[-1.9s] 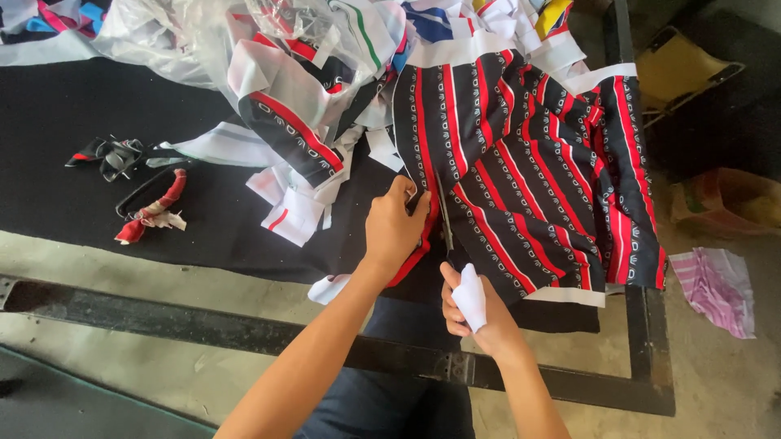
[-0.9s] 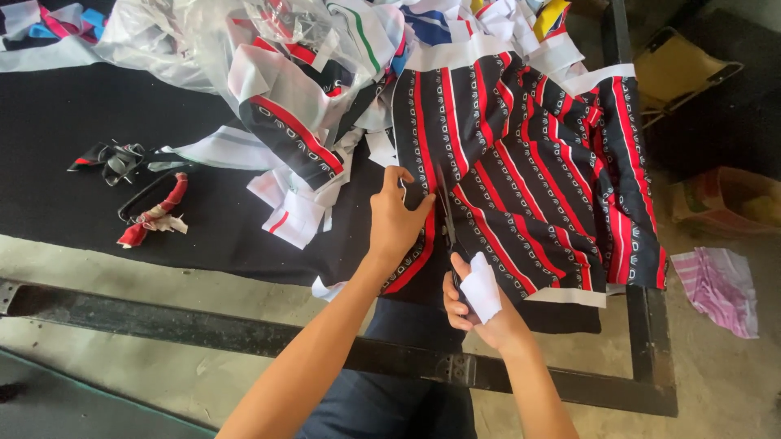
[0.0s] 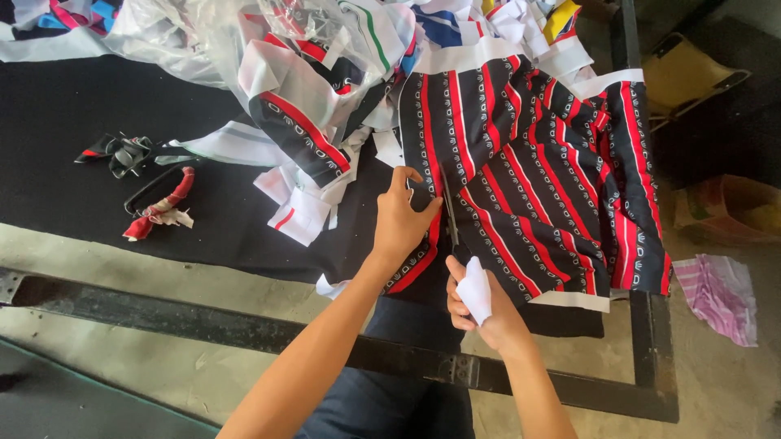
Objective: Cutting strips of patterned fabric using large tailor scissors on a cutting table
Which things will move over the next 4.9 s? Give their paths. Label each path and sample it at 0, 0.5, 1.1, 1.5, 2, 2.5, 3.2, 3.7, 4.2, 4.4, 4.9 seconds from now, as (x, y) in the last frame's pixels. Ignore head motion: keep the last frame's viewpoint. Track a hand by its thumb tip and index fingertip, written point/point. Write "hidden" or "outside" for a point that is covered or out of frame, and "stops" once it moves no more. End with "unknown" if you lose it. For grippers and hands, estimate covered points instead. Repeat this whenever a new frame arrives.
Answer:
left hand: (437, 201)/(417, 182) (440, 203)/(420, 182) (434, 182)/(404, 163) (433, 185)/(425, 182) (432, 186)/(418, 173) (437, 190)/(420, 173) stops
right hand: (466, 272)/(455, 290) (465, 274)/(451, 281) (476, 288)/(455, 281) (490, 279)/(461, 288) (471, 255)/(466, 290) (481, 267)/(470, 292) (495, 277)/(481, 288) (500, 266)/(476, 284) (505, 269)/(475, 282) (505, 266)/(475, 281) (508, 260)/(474, 281)

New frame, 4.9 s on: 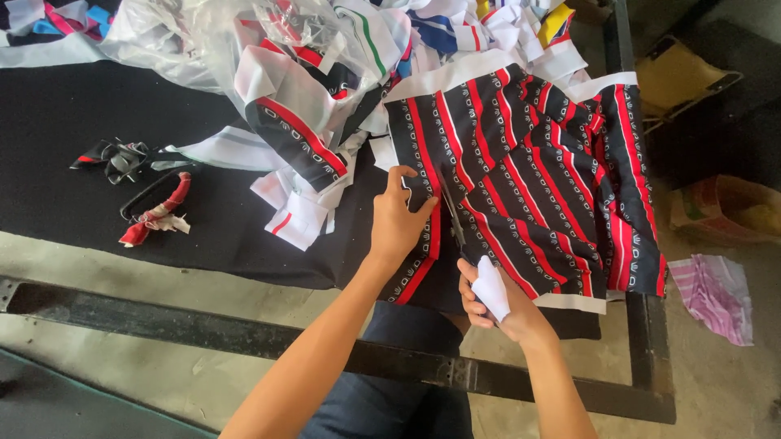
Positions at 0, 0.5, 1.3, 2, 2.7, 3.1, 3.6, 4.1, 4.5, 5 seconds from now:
large tailor scissors: (458, 230) (455, 232) (461, 245) (476, 277) (555, 227) (568, 244) (493, 286) (473, 263) (467, 252) (467, 251)
left hand: (432, 201)/(413, 179) (432, 200)/(412, 179) (429, 204)/(417, 204) (413, 188)/(394, 153) (439, 210)/(423, 161) (434, 197)/(399, 157) (431, 219)/(422, 211) (429, 217)/(410, 211) (430, 225)/(419, 223) (428, 226)/(418, 223)
right hand: (502, 265)/(470, 286) (487, 283)/(473, 291) (488, 281)/(470, 303) (516, 316)/(526, 345) (576, 257)/(559, 289) (592, 282)/(580, 313) (527, 332)/(534, 356) (494, 300)/(496, 340) (489, 288)/(489, 322) (486, 280)/(489, 316)

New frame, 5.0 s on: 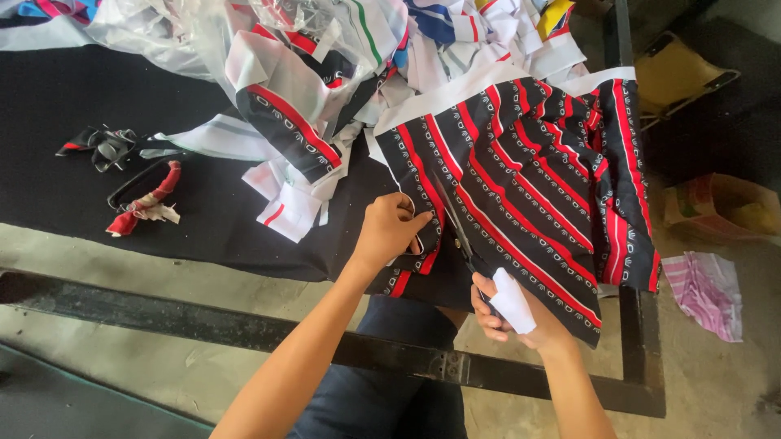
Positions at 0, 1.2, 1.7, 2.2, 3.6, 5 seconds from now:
left hand: (426, 218)/(415, 215) (422, 219)/(415, 216) (423, 220)/(416, 217) (427, 225)/(417, 220) (433, 221)/(404, 162) (435, 232)/(402, 160)
right hand: (482, 273)/(485, 309) (519, 287)/(499, 302) (506, 273)/(491, 298) (498, 276)/(488, 294) (502, 279)/(492, 297) (475, 290)/(479, 291)

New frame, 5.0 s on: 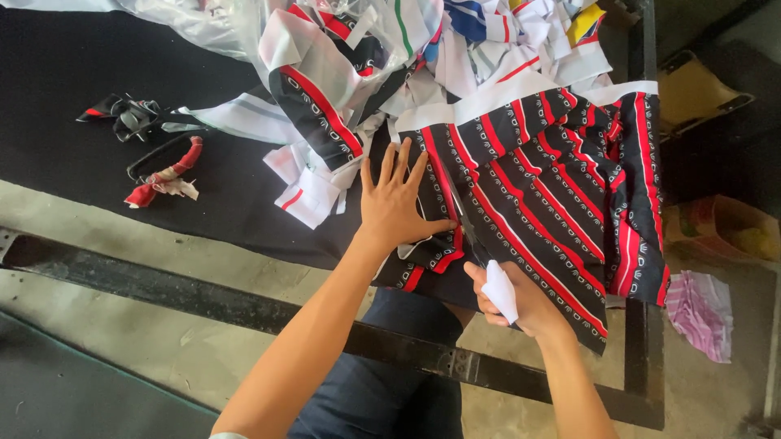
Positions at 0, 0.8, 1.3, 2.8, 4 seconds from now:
left hand: (453, 230)/(426, 155) (453, 233)/(424, 155) (453, 235)/(423, 156) (425, 176)/(419, 170) (425, 176)/(420, 168)
right hand: (487, 290)/(490, 292) (480, 282)/(487, 291) (488, 267)/(483, 280) (496, 268)/(488, 293) (518, 264)/(495, 275)

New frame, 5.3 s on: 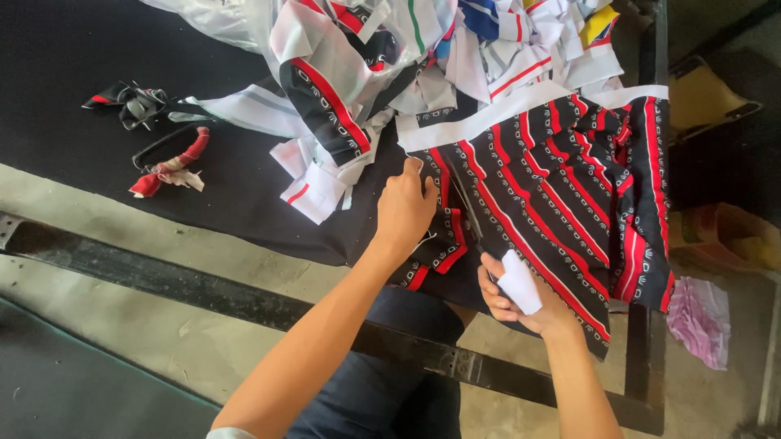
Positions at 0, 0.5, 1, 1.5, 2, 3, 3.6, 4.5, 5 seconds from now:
large tailor scissors: (473, 226) (470, 214) (469, 211) (469, 212) (467, 211) (465, 202) (464, 202) (459, 198) (458, 198)
left hand: (428, 183)/(419, 170) (429, 181)/(419, 168) (429, 184)/(419, 169) (429, 185)/(420, 170) (429, 186)/(421, 170) (428, 187)/(418, 172) (437, 190)/(416, 146) (440, 194)/(416, 142) (441, 196)/(415, 143)
right hand: (495, 258)/(497, 286) (513, 247)/(487, 274) (514, 247)/(491, 273) (519, 244)/(489, 267) (516, 244)/(486, 258) (491, 236)/(484, 255) (488, 237)/(483, 258) (496, 242)/(481, 252) (486, 247)/(475, 246)

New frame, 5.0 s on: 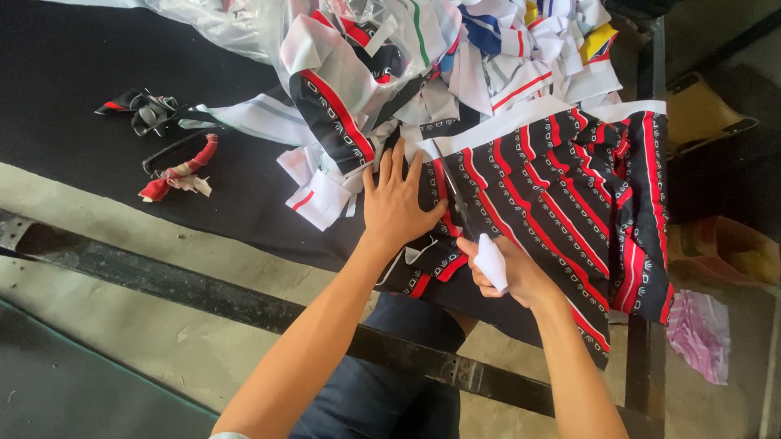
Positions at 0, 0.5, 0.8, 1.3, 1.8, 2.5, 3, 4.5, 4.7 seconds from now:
large tailor scissors: (461, 207) (457, 199) (459, 201) (459, 200) (456, 198) (454, 194) (457, 197) (475, 222) (469, 220)
left hand: (444, 205)/(420, 153) (444, 205)/(419, 153) (444, 205)/(419, 153) (444, 205)/(419, 153) (444, 206)/(419, 153) (444, 207)/(419, 154) (445, 205)/(420, 154) (451, 177)/(422, 151) (441, 194)/(427, 166)
right hand: (489, 256)/(477, 255) (469, 246)/(466, 253) (471, 246)/(470, 254) (471, 244)/(470, 253) (476, 245)/(466, 247) (458, 232)/(456, 244) (469, 238)/(467, 248) (515, 256)/(486, 276) (511, 247)/(480, 266)

